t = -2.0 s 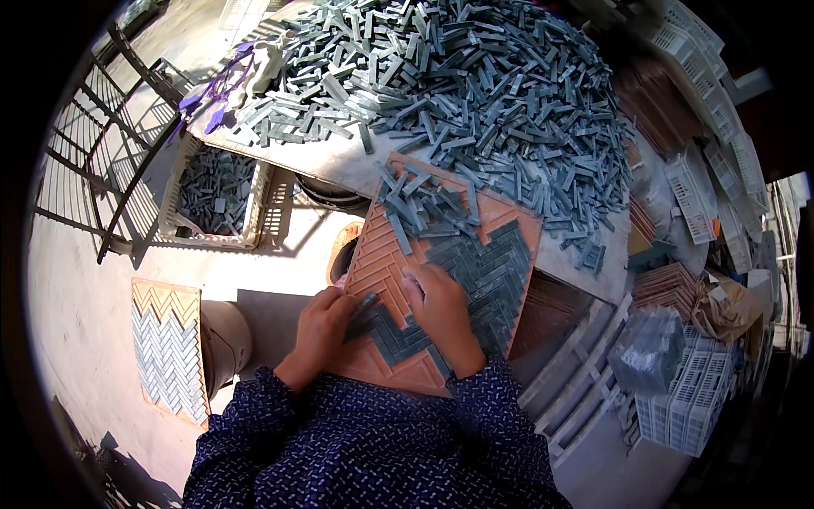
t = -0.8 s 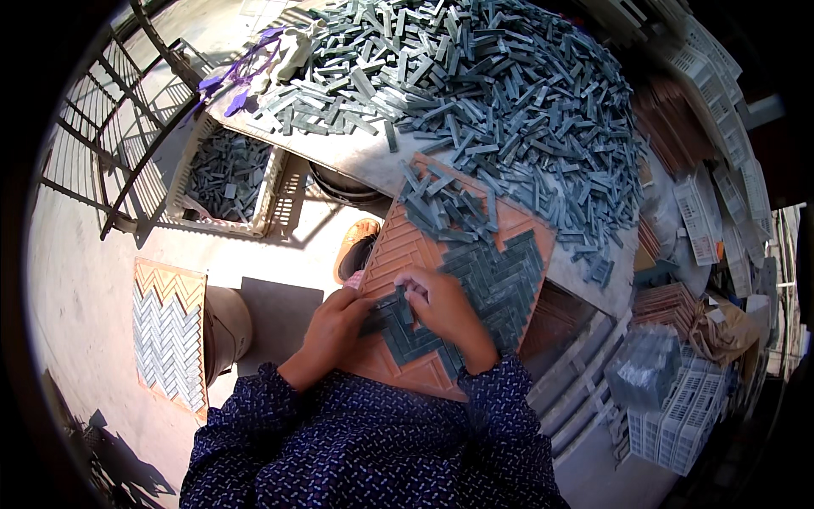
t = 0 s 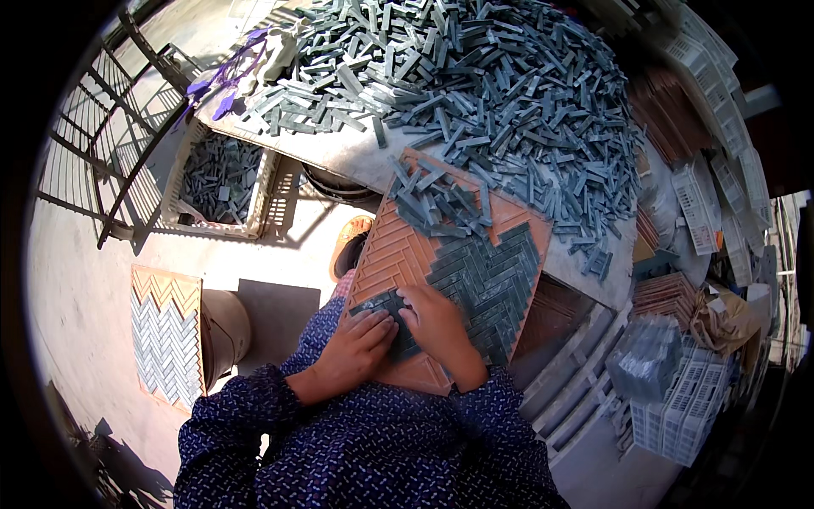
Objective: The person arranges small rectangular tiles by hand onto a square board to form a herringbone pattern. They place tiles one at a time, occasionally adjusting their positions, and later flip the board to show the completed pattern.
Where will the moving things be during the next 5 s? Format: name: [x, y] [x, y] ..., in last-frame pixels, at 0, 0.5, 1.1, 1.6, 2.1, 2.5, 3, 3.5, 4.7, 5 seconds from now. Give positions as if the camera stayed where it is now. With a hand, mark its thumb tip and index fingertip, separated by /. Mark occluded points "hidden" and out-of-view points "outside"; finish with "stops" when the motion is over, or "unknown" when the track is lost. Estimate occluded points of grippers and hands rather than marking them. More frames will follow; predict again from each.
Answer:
gray-green rectangular tile: hidden hidden hidden hidden [446, 233] [446, 233] [427, 259] [408, 285] hidden hidden
left hand: [378, 352]/[395, 326] [387, 336]/[394, 322] [416, 230]/[422, 213] [409, 327]/[417, 275] [380, 294]/[378, 274] [370, 291]/[372, 281] [369, 291]/[374, 286] [359, 297]/[365, 291] [403, 229]/[410, 212] [403, 220]/[407, 211]
right hand: [404, 312]/[403, 291] [412, 318]/[414, 310] [431, 285]/[435, 271] [444, 309]/[446, 296] [396, 304]/[396, 290] [440, 286]/[441, 276] [433, 239]/[432, 222] [405, 269]/[402, 260] [422, 236]/[428, 220] [420, 241]/[430, 228]

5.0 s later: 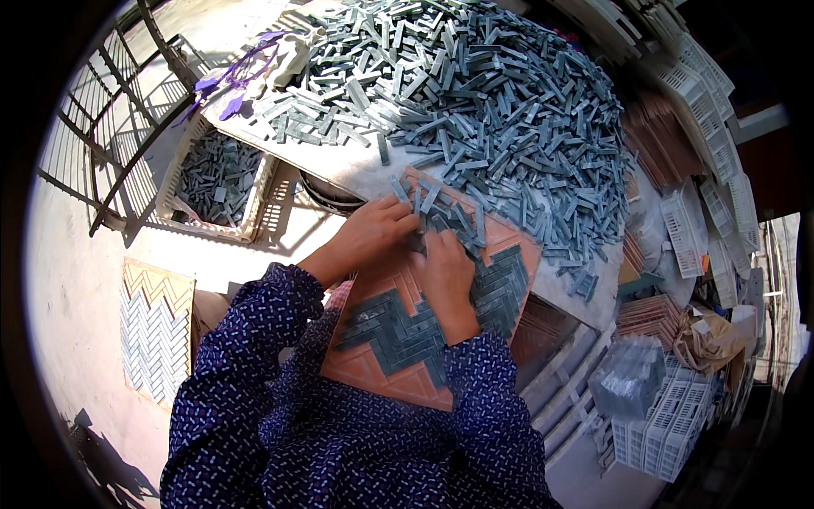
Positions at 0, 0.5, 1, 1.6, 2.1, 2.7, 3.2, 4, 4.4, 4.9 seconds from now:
gray-green rectangular tile: hidden [395, 280] [407, 276] [405, 273] [406, 294] [405, 297] hidden hidden hidden hidden
left hand: [401, 236]/[405, 227] [364, 293]/[365, 284] [369, 290]/[367, 284] [364, 299]/[369, 291] [365, 300]/[367, 289] [358, 299]/[363, 283] [351, 302]/[358, 288] [397, 245]/[395, 236] [427, 262]/[431, 255] [380, 275]/[386, 263]
right hand: [416, 257]/[427, 245] [403, 289]/[412, 290] [400, 288]/[410, 282] [402, 278]/[411, 266] [409, 279]/[404, 268] [407, 286]/[397, 270] [405, 299]/[401, 281] [416, 319]/[417, 309] [452, 333]/[454, 327] [454, 347]/[456, 340]

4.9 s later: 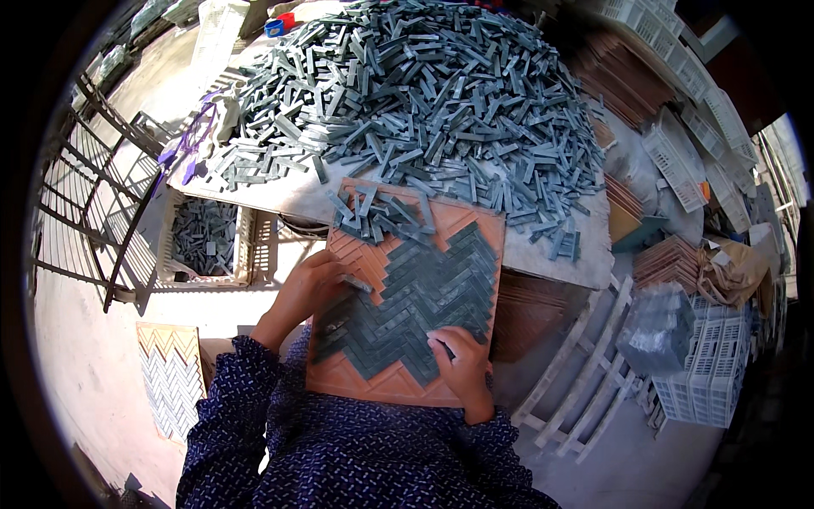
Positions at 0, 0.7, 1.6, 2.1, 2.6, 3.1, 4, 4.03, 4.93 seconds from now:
gray-green rectangular tile: hidden hidden hidden [340, 262] [346, 266] [345, 275] [347, 278] [348, 278] [354, 277]
gray-green rectangular tile: hidden hidden hidden hidden [378, 225] [375, 266] [383, 275] [383, 275] [369, 280]
left hand: [344, 286]/[346, 273] [365, 270]/[370, 268] [366, 227]/[350, 216] [325, 277]/[325, 269] [339, 287]/[332, 275] [335, 294]/[330, 287] [330, 285]/[331, 279] [330, 285]/[331, 279] [342, 292]/[339, 281]
right hand: [433, 341]/[434, 334] [430, 343]/[431, 335] [428, 342]/[428, 335] [399, 294]/[399, 287] [382, 235]/[389, 221] [388, 274]/[389, 267] [374, 257]/[373, 249] [376, 257]/[373, 249] [375, 277]/[366, 257]

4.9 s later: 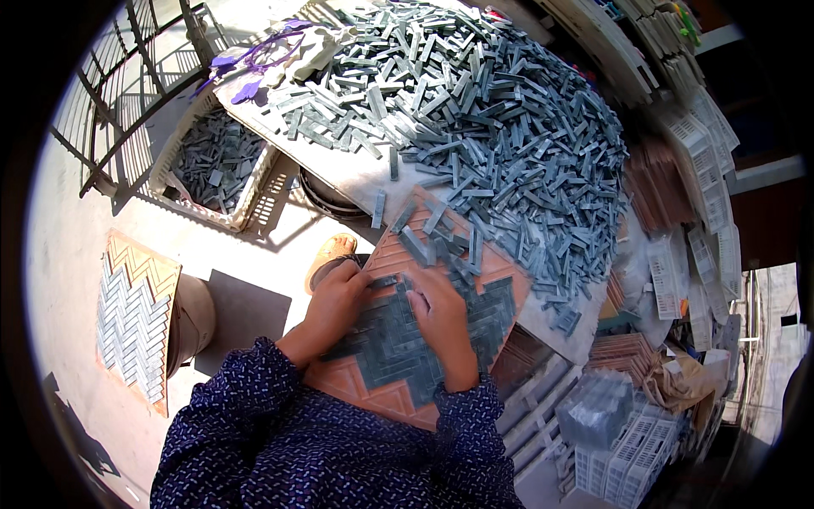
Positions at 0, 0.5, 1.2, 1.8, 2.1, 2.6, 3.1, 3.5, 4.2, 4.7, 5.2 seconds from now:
gray-green rectangular tile: [378, 210] [377, 206] [373, 280] [378, 276] hidden hidden hidden hidden hidden hidden hidden
gray-green rectangular tile: hidden hidden [408, 244] [408, 244] [409, 242] [412, 244] [380, 267] [390, 266] hidden hidden hidden
gray-green rectangular tile: hidden hidden hidden hidden hidden hidden hidden hidden [432, 245] [415, 275] [414, 271]
left hand: [366, 293]/[369, 282] [379, 226]/[365, 209] [350, 295]/[353, 285] [355, 289]/[355, 285] [392, 256]/[397, 245] [394, 258]/[397, 249] [366, 274]/[371, 264] [375, 271]/[383, 263] stops
right hand: [411, 294]/[412, 272] [441, 356]/[444, 346] [434, 360]/[437, 353] [432, 361]/[435, 354] [435, 362]/[438, 354] [437, 364]/[440, 356] [436, 363]/[439, 355] [433, 364]/[436, 355] [429, 255]/[440, 247] [416, 287]/[426, 278] [416, 282]/[425, 276]

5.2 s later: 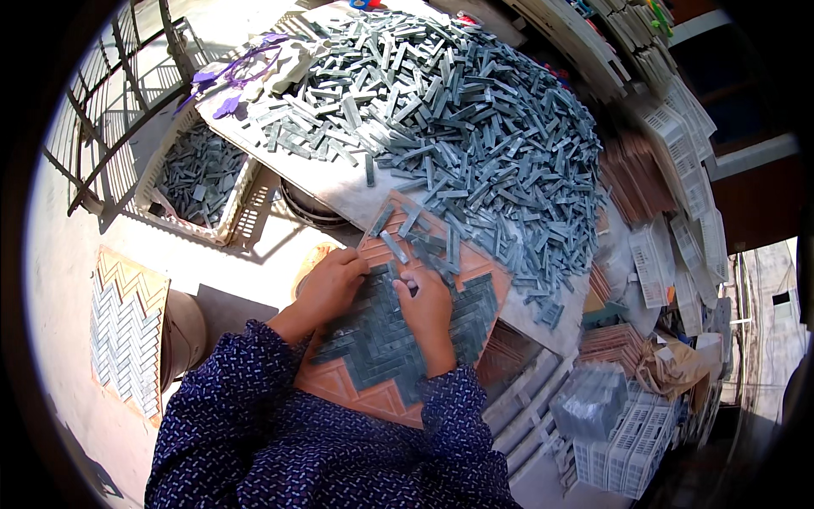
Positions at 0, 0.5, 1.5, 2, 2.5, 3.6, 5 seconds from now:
gray-green rectangular tile: [394, 247] [394, 247] [378, 261] [375, 260] [379, 260] hidden hidden
gray-green rectangular tile: [382, 221] [382, 221] [382, 221] [382, 221] [382, 221] [374, 247] [379, 236]
left hand: [359, 280]/[364, 273] [358, 280]/[363, 273] [359, 270]/[362, 260] [358, 271]/[361, 261] [363, 263]/[360, 263] [356, 253]/[357, 244] [362, 234]/[361, 230]
right hand: [398, 284]/[406, 278] [409, 267]/[413, 263] [399, 258]/[398, 252] [395, 277]/[400, 266] [400, 287]/[405, 275] [435, 360]/[438, 351] [429, 364]/[433, 355]

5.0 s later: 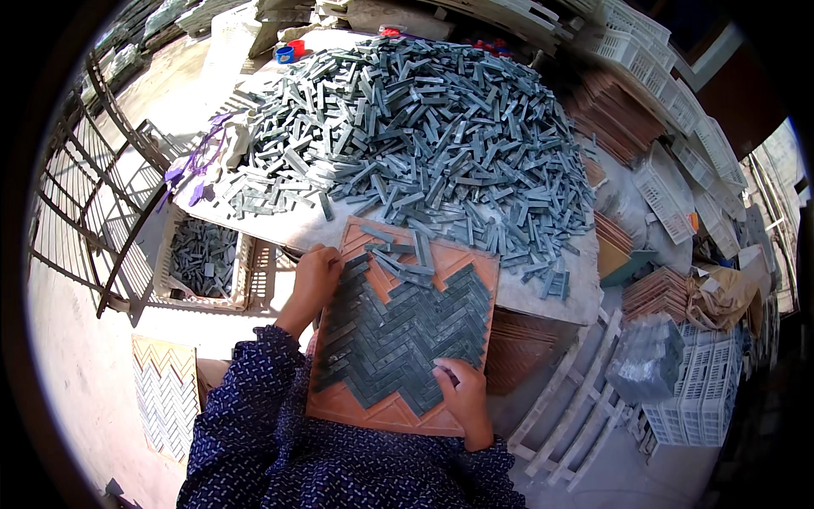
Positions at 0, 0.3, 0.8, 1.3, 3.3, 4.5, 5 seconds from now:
gray-green rectangular tile: hidden hidden [377, 242] [357, 253] stops
bunch of gray-green tiles: [404, 261] [404, 261] [404, 261] [404, 261] [362, 316] [389, 364] [391, 368]
left hand: [340, 265]/[338, 262] [347, 261]/[344, 259] [368, 248]/[365, 240] [343, 265]/[342, 256] [366, 294]/[387, 289] [391, 349]/[418, 345] [394, 352]/[422, 350]

